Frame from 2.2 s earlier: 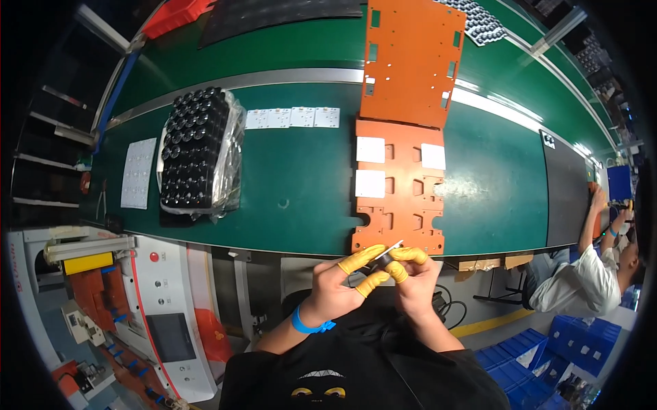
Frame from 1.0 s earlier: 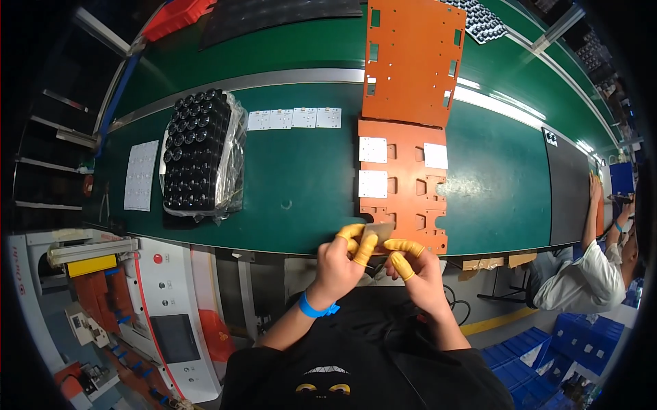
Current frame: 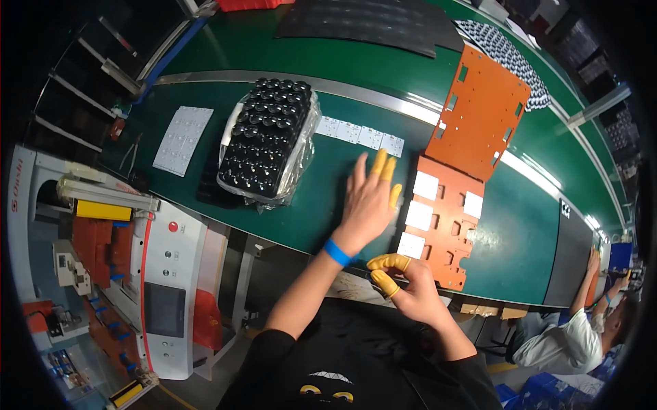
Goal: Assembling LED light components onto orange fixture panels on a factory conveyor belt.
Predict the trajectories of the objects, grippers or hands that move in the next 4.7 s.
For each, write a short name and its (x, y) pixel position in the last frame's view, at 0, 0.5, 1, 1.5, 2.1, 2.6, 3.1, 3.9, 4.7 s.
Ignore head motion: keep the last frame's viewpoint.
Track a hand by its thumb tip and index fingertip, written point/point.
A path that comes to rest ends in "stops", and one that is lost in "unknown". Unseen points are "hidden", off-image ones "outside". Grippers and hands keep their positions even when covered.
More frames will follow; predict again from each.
white square LED board: (392, 146) (380, 198) (366, 251) (364, 264) (414, 278) (416, 282) (423, 284) (404, 322) (465, 233)
small black round lens: hidden hidden (297, 133) (423, 286) (412, 289) (418, 290) (417, 293) hidden hidden
left hand: (395, 186)/(390, 162) (391, 231)/(394, 206) (360, 277)/(368, 257) (357, 281)/(364, 271) (395, 288)/(396, 267) (402, 291)/(408, 273) (404, 294)/(411, 276) (399, 320)/(413, 312) (384, 183)/(371, 147)
right hand: (375, 275)/(373, 264) (303, 162)/(300, 140) (294, 143)/(296, 122) (420, 296)/(430, 279) (408, 301)/(422, 289) (412, 299)/(427, 291) (414, 300)/(425, 293) (419, 313)/(404, 307) (469, 234)/(466, 243)

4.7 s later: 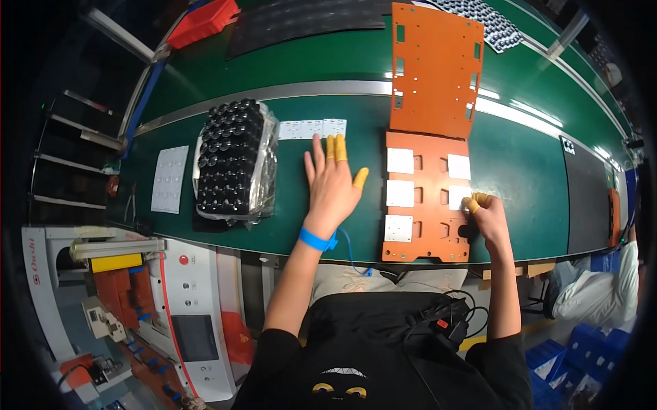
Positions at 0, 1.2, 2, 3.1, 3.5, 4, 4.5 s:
white square LED board: (335, 128) (323, 288) (354, 253) (400, 261) (398, 263) (407, 318) (458, 231)
small black round lens: hidden hidden (383, 262) (402, 269) (399, 271) hidden hidden
left hand: (360, 170)/(336, 139) (324, 292)/(321, 289) (351, 264)/(342, 246) (387, 274)/(387, 255) (398, 279)/(389, 255) (393, 311)/(407, 312) (343, 219)/(344, 204)
right hand: (465, 198)/(464, 209) (231, 157)/(230, 150) (384, 270)/(381, 253) (407, 276)/(411, 262) (406, 273)/(408, 263) (410, 312)/(400, 306) (462, 230)/(464, 238)

